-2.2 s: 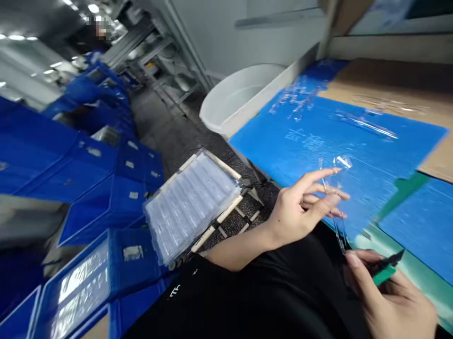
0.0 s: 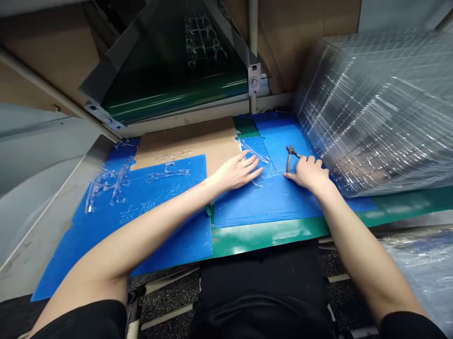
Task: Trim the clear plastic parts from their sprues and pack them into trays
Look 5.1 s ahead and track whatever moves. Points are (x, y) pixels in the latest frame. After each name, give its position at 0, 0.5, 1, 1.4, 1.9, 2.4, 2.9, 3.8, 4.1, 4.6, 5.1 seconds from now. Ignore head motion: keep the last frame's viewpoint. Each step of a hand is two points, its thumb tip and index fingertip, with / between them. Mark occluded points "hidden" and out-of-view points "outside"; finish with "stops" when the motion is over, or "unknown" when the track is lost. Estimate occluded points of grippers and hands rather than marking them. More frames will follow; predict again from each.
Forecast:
grey-handled cutting pliers: (293, 158) (306, 186) (256, 250) (249, 254) (246, 252) (249, 249) (261, 226) (332, 245) (307, 236) (274, 236) (279, 233)
clear plastic sprue: (252, 155) (255, 158) (248, 201) (251, 218) (250, 220) (254, 223) (268, 204) (298, 191) (292, 180) (278, 210) (283, 214)
clear plastic part: hidden hidden (222, 206) (230, 222) (230, 223) (233, 223) (248, 212) (244, 187) stops
clear plastic part: hidden hidden (267, 188) (272, 208) (272, 210) (277, 213) (287, 201) (314, 197) (281, 162) (257, 213) (260, 214)
left hand: (252, 174)/(263, 172) (249, 170)/(253, 170) (219, 180)/(245, 179) (223, 200)/(249, 206) (223, 202)/(249, 209) (228, 202)/(252, 212) (244, 186)/(266, 188) (308, 181)/(320, 185) (283, 175)/(275, 171) (267, 218)/(253, 228) (270, 218)/(257, 229)
right hand: (281, 168)/(300, 158) (301, 199)/(299, 192) (252, 264)/(252, 262) (246, 268)/(251, 273) (244, 268)/(247, 270) (246, 267)/(250, 273) (257, 242)/(258, 250) (313, 262)/(303, 269) (294, 254)/(285, 259) (267, 257)/(269, 262) (270, 254)/(268, 255)

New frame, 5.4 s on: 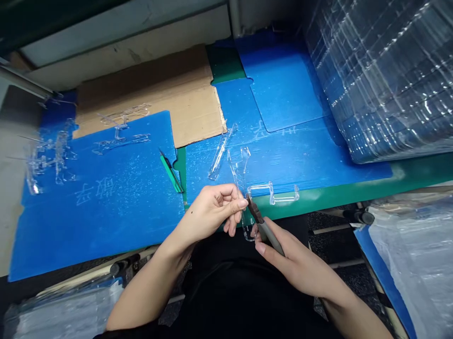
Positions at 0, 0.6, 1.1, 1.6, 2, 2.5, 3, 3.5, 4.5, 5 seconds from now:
green utility knife: (170, 171) (170, 171) (170, 171) (170, 171) (170, 171) (170, 171) (170, 171) (170, 171) (214, 209) (226, 235)
grey-handled cutting pliers: (263, 226) (270, 221) (272, 223) (275, 204) (294, 224) (315, 187) (289, 110) (295, 111) stops
clear plastic sprue: (273, 194) (284, 189) (287, 190) (271, 165) (290, 155) (136, 161) hidden hidden hidden hidden
clear plastic part: (243, 191) (252, 186) (256, 189) (261, 176) (257, 158) (253, 167) (253, 167) (143, 228) (174, 224) (195, 227)
left hand: (254, 200)/(240, 213) (265, 195)/(250, 208) (268, 196)/(253, 209) (283, 180)/(259, 193) (270, 168)/(259, 148) (117, 167)/(126, 177) unknown
right hand: (254, 242)/(252, 240) (265, 236)/(261, 234) (267, 239)/(266, 243) (276, 214)/(274, 225) (295, 237)/(287, 244) (297, 198)/(299, 192) (261, 131)/(281, 125) (120, 241)/(155, 236) (208, 218)/(198, 207) (230, 243)/(221, 227)

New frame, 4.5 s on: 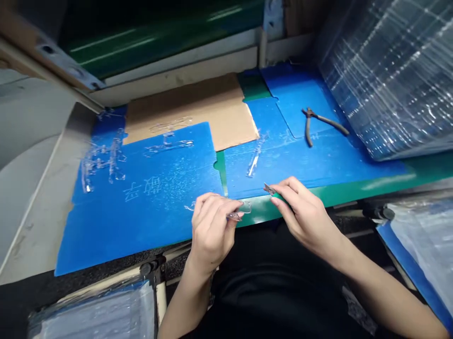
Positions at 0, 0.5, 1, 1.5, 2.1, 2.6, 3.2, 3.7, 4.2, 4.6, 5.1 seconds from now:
green utility knife: (273, 193) (283, 216) (285, 213) (293, 213) (301, 229) (297, 235) (295, 206) (303, 221) (320, 205) (304, 204) (292, 228)
clear plastic part: (230, 211) (248, 214) (251, 215) (266, 220) (272, 230) (270, 237) (277, 248) (250, 184) (267, 179) (248, 201) (238, 209)
left hand: (241, 210)/(243, 208) (269, 213)/(270, 211) (275, 217)/(277, 216) (271, 218)/(280, 226) (280, 224)/(286, 239) (279, 229)/(283, 243) (283, 234)/(287, 248) (233, 163)/(237, 151) (254, 190)/(235, 157) (270, 207)/(270, 206) (268, 221)/(264, 212)
right hand: (274, 198)/(263, 191) (295, 218)/(283, 207) (296, 212)/(283, 204) (301, 217)/(289, 205) (306, 233)/(311, 194) (301, 240)/(301, 198) (299, 223)/(291, 187) (286, 216)/(282, 208) (293, 204)/(293, 206) (294, 213)/(292, 203) (297, 235)/(286, 231)

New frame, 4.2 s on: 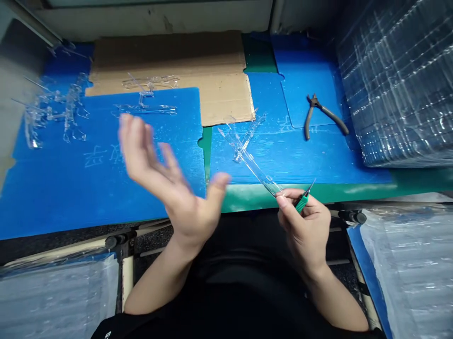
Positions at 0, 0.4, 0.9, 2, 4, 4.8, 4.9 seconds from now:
green utility knife: (302, 202) (289, 199) (271, 221) (308, 202) (393, 242) (265, 205) (261, 214)
clear plastic part: (247, 139) (247, 139) (247, 139) (247, 139) (260, 123) (219, 209) (218, 210)
clear plastic part: (253, 166) (230, 187) (220, 193) (228, 195) hidden hidden hidden
left hand: (232, 175)/(212, 128) (249, 197)/(250, 195) (244, 212)/(241, 201) (286, 255)/(260, 238) (262, 129)/(258, 130) (229, 216)/(229, 210) (231, 215)/(227, 209)
right hand: (275, 196)/(275, 199) (273, 207)/(273, 196) (271, 231)/(261, 225) (289, 202)/(281, 191) (402, 226)/(381, 217) (268, 214)/(258, 204) (267, 223)/(256, 209)

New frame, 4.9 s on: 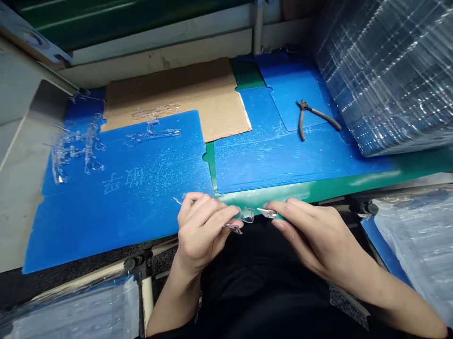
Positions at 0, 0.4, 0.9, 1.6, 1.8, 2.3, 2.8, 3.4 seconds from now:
green utility knife: (270, 215) (270, 224) (274, 220) (290, 206) (290, 208) (270, 227) (269, 229) (267, 208)
clear plastic part: (231, 217) (233, 220) (241, 223) (256, 218) (271, 224) (258, 227) (262, 232) (274, 245)
left hand: (243, 219)/(239, 214) (246, 222)/(239, 216) (250, 225)/(242, 221) (240, 221)/(252, 231) (251, 227)/(259, 233) (239, 221)/(258, 237) (243, 231)/(261, 246) (249, 235)/(263, 248)
right hand: (277, 222)/(265, 210) (275, 230)/(266, 223) (282, 225)/(273, 222) (272, 211)/(262, 203) (269, 207)/(262, 206) (276, 234)/(261, 218) (274, 236)/(259, 209) (271, 217)/(255, 195)

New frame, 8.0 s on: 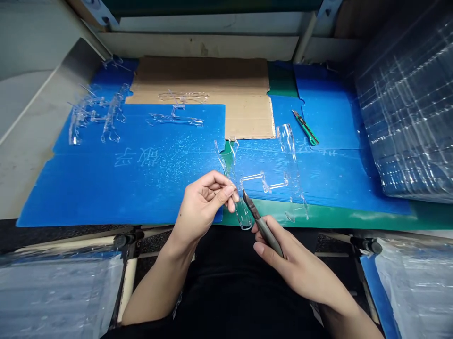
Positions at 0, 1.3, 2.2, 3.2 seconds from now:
grey-handled cutting pliers: (263, 226) (259, 225) (271, 217) (282, 224)
clear plastic sprue: (264, 182) (265, 188) (284, 177) (311, 179)
clear plastic part: (234, 184) (235, 189) (250, 175) (278, 152)
left hand: (237, 186)/(232, 192) (237, 190)/(233, 195) (262, 176)/(247, 180) (297, 186)/(277, 192)
right hand: (253, 244)/(255, 240) (251, 242)/(254, 243) (272, 235)/(274, 239) (293, 239)/(282, 244)

